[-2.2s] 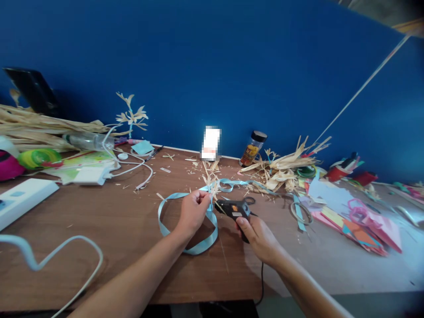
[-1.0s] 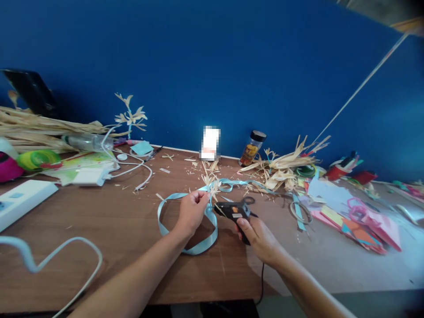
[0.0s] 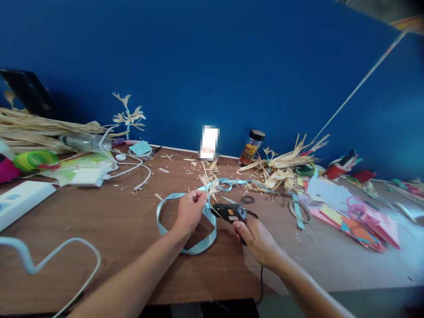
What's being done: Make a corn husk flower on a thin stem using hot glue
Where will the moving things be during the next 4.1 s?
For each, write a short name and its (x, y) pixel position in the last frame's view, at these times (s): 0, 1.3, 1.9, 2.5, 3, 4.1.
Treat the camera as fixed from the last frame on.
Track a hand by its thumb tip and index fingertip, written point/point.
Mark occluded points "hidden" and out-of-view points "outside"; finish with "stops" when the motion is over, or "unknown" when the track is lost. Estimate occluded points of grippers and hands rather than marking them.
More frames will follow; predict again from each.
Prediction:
black hot glue gun: (233, 214) (268, 212) stops
corn husk flower on thin stem: (209, 192) (212, 191) (215, 188) (215, 189) (219, 191) (218, 196)
long light blue ribbon: (162, 228) (162, 226) (163, 226) (163, 226) (164, 225) (167, 221)
left hand: (210, 193)/(208, 198) (211, 194)/(211, 197) (215, 195)/(216, 199) (215, 195)/(214, 201) (218, 198)/(213, 205) (223, 213)/(216, 218)
right hand: (236, 220)/(238, 235) (224, 218)/(218, 224) (219, 198)/(214, 198) (217, 199)/(215, 200) (219, 201)/(218, 206) (219, 205)/(220, 207)

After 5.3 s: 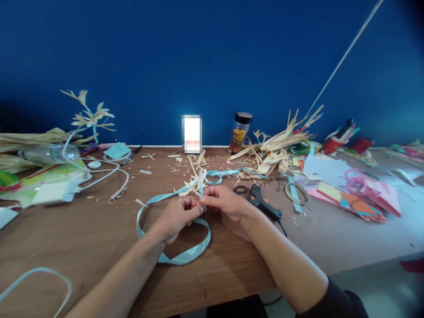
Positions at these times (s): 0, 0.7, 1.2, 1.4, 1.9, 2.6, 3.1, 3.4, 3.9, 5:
corn husk flower on thin stem: (201, 192) (202, 193) (204, 192) (202, 191) (203, 191) (190, 189) (190, 189) (190, 189) (196, 188) (199, 187)
left hand: (205, 207)/(198, 213) (206, 212)/(201, 216) (208, 209)/(202, 217) (207, 208)/(201, 216) (208, 209)/(200, 219) (199, 198)/(196, 205) (198, 197)/(196, 204) (199, 198)/(199, 203) (197, 196)/(199, 201) (208, 205)/(210, 206)

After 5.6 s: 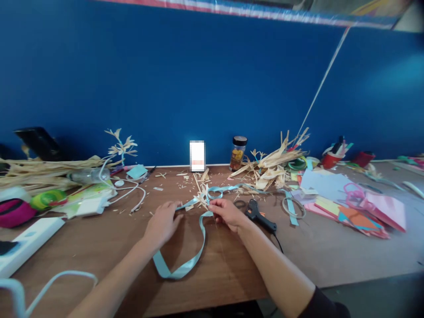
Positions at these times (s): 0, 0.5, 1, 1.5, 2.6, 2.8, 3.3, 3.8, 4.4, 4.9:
corn husk flower on thin stem: (206, 200) (207, 201) (208, 208) (215, 205) (218, 208) stops
long light blue ribbon: (160, 262) (156, 230) (155, 229) stops
left hand: (182, 213)/(184, 206) (151, 186)/(153, 184) unknown
right hand: (208, 207)/(209, 207) (210, 210)/(212, 211) (212, 216)/(213, 216) (217, 213)/(217, 214) (227, 278)/(211, 266) outside/(213, 300) outside outside outside outside

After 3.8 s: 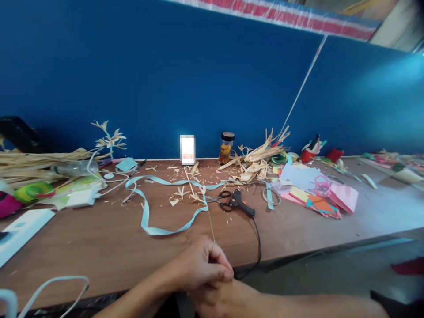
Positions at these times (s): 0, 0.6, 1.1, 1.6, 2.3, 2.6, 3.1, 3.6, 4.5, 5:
left hand: (230, 277)/(235, 279) (209, 241)/(212, 241) (192, 227)/(191, 232) (216, 241)/(218, 243) (217, 266)/(217, 268) (193, 234)/(194, 242) (193, 233)/(212, 239) (188, 233)/(208, 241) (184, 224)/(194, 225) (184, 226)/(193, 225)
right hand: (203, 308)/(199, 303) (219, 294)/(205, 282) (227, 298)/(211, 293) (224, 300)/(207, 285) (227, 304)/(205, 273) (243, 256)/(231, 241) (211, 250)/(210, 242) (248, 210)/(245, 216) (333, 267)/(327, 262) unknown

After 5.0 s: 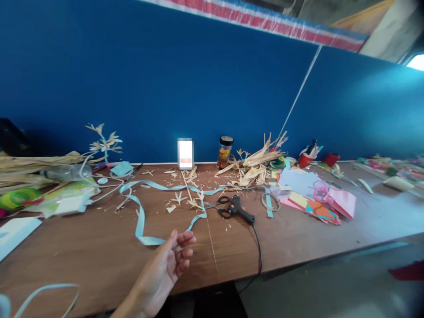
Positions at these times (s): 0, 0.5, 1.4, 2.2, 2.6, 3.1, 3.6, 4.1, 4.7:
small corn husk strip: (192, 172) (192, 172) (192, 172) (192, 172) (192, 172) (192, 172) (192, 172) (196, 170) (201, 168)
left hand: (181, 236)/(190, 234) (194, 233)/(200, 229) (223, 238)/(230, 227) (221, 237)/(228, 226) (222, 237)/(229, 226) (224, 237)/(228, 227) (221, 227)/(222, 223) stops

